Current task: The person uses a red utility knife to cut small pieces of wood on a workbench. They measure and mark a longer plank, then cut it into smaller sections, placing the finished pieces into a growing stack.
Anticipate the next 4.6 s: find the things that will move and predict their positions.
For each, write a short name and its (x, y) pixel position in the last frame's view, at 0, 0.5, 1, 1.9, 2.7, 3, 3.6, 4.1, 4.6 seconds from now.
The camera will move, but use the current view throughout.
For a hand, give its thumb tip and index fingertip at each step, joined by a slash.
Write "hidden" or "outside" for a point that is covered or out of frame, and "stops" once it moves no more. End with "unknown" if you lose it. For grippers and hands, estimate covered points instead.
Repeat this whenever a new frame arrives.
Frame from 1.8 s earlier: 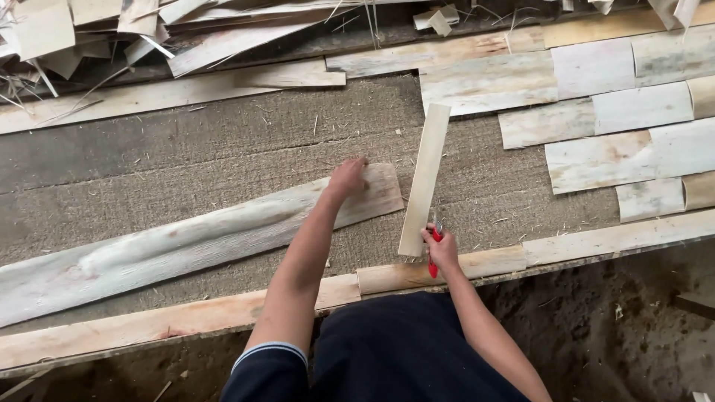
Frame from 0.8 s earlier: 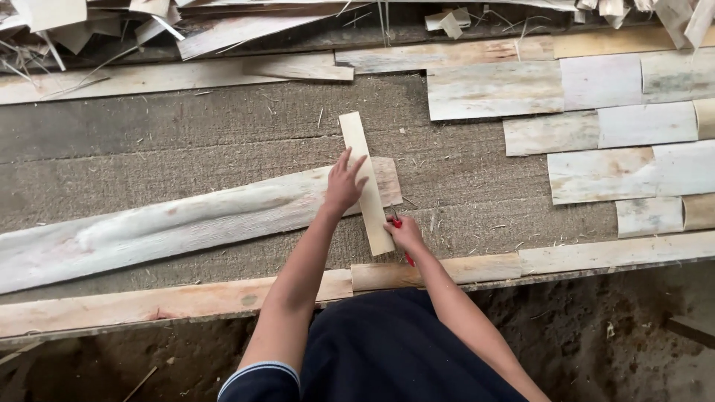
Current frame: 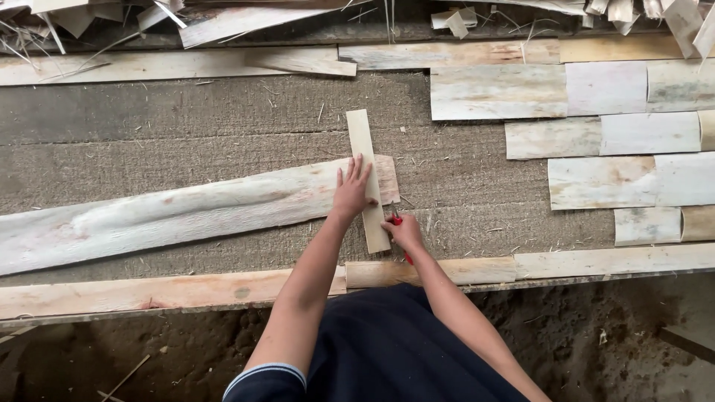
red utility knife: (398, 226) (396, 221) (395, 220) (398, 212) (382, 169) (381, 166) (378, 167) (386, 218) (386, 183)
right hand: (382, 226)/(383, 221) (382, 225)/(382, 223) (383, 225)/(382, 223) (382, 216)/(385, 212) (373, 181)/(383, 177) (370, 179)/(380, 176) (370, 179)/(377, 176) (382, 231)/(387, 226) (374, 193)/(385, 196)

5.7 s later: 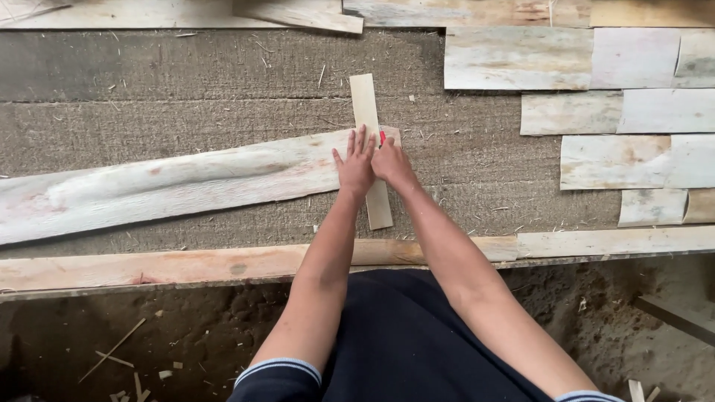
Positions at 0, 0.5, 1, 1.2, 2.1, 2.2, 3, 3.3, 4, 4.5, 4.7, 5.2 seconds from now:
narrow wooden straightedge strip: (370, 151) (370, 149) (372, 151) (373, 152) (372, 151) (372, 151) (374, 152) (374, 152) (373, 152) (372, 149) (375, 151) (417, 128)
red utility knife: (383, 140) (402, 227) (419, 215) (408, 171) (401, 169) (406, 186) (430, 205) (417, 150) (405, 153) (420, 227) (428, 234) (480, 203)
left hand: (378, 158)/(375, 136) (377, 177)/(374, 133) (378, 177)/(374, 134) (379, 178)/(374, 135) (377, 172)/(374, 137) (377, 176)/(374, 136) (380, 177)/(375, 136) (377, 177)/(376, 138) (376, 165)/(375, 139) (378, 176)/(374, 135) (379, 176)/(372, 137) (372, 186)/(362, 131)
right hand: (372, 154)/(384, 153) (386, 215)/(394, 212) (388, 190)/(396, 191) (388, 160)/(395, 161) (379, 171)/(390, 166) (382, 185)/(390, 180) (393, 183)/(399, 184) (385, 152)/(393, 152) (380, 160)/(390, 156) (391, 215)/(397, 210) (382, 217)/(409, 204) (418, 200)/(441, 183)

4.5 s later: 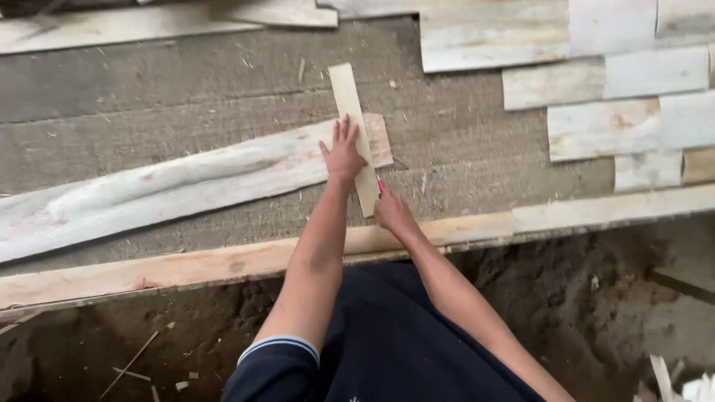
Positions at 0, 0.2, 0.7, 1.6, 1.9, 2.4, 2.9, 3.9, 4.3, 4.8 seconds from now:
long pale wood veneer sheet: (159, 190) (159, 190) (159, 190) (162, 216) (154, 225) (150, 228) (152, 229) (155, 220) (152, 215) (162, 209)
narrow wooden straightedge strip: (356, 140) (358, 140) (397, 113) (410, 123) stops
red utility knife: (382, 188) (389, 190) (428, 162) (411, 209) (405, 227) stops
small veneer offcut: hidden hidden hidden hidden hidden hidden hidden (421, 163) (362, 178) outside
left hand: (365, 166)/(357, 125) (365, 165)/(354, 128) (359, 175)/(343, 122) (356, 219)/(349, 153) (366, 160)/(348, 167) (367, 160)/(351, 169) (367, 165)/(352, 175) (356, 155)/(350, 152) (306, 197)/(302, 162) (295, 219)/(298, 164)
right hand: (378, 200)/(385, 196) (369, 203)/(395, 189) (404, 184)/(426, 166) (392, 153)/(390, 172) (394, 162)/(386, 182) (389, 163)/(377, 178) (375, 160)/(362, 169) (432, 166)/(431, 163) (355, 177)/(361, 170) (403, 132)/(413, 126)

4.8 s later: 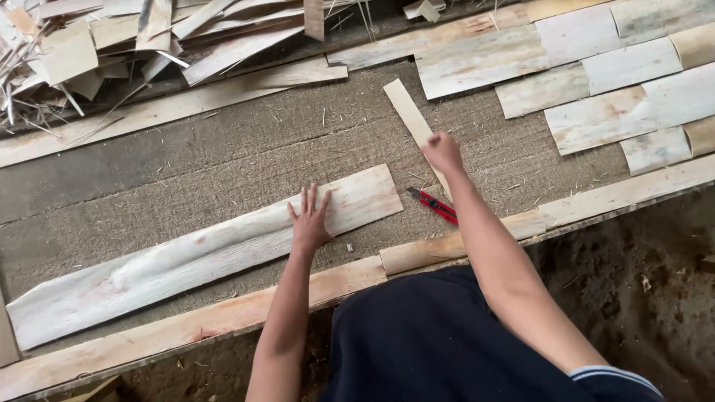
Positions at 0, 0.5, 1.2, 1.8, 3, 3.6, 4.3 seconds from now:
long pale wood veneer sheet: (210, 256) (210, 256) (210, 256) (223, 250) (328, 220) (374, 187) (381, 175)
narrow wooden straightedge strip: (425, 138) (429, 130) (427, 125) (324, 118) (234, 135) stops
red utility knife: (436, 207) (436, 207) (479, 158) (411, 131) (559, 166) (623, 110) (627, 97)
left hand: (334, 243)/(330, 192) (335, 238)/(334, 187) (318, 246)/(313, 192) (314, 252)/(306, 197) (400, 235)/(398, 182) (444, 198)/(446, 147) (450, 189)/(454, 139)
right hand: (418, 149)/(426, 143) (448, 178)/(460, 164) (448, 175)/(469, 161) (378, 163)/(388, 133) (505, 172)/(509, 173) (547, 136)/(547, 135) (556, 133)/(554, 134)

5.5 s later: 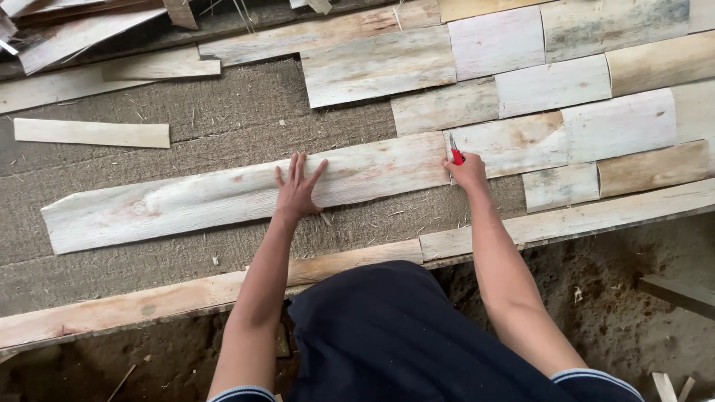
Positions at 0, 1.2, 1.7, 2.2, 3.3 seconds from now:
red utility knife: (458, 159) (455, 159) (389, 164) (357, 179) (360, 180)
left hand: (320, 215)/(325, 162) (318, 196)/(314, 164) (317, 195)/(314, 165) (314, 217)/(310, 167) (316, 206)/(309, 166)
right hand: (444, 165)/(447, 164) (447, 165)/(452, 162) (377, 170)/(386, 163) (348, 197)/(358, 184) (355, 192)/(361, 183)

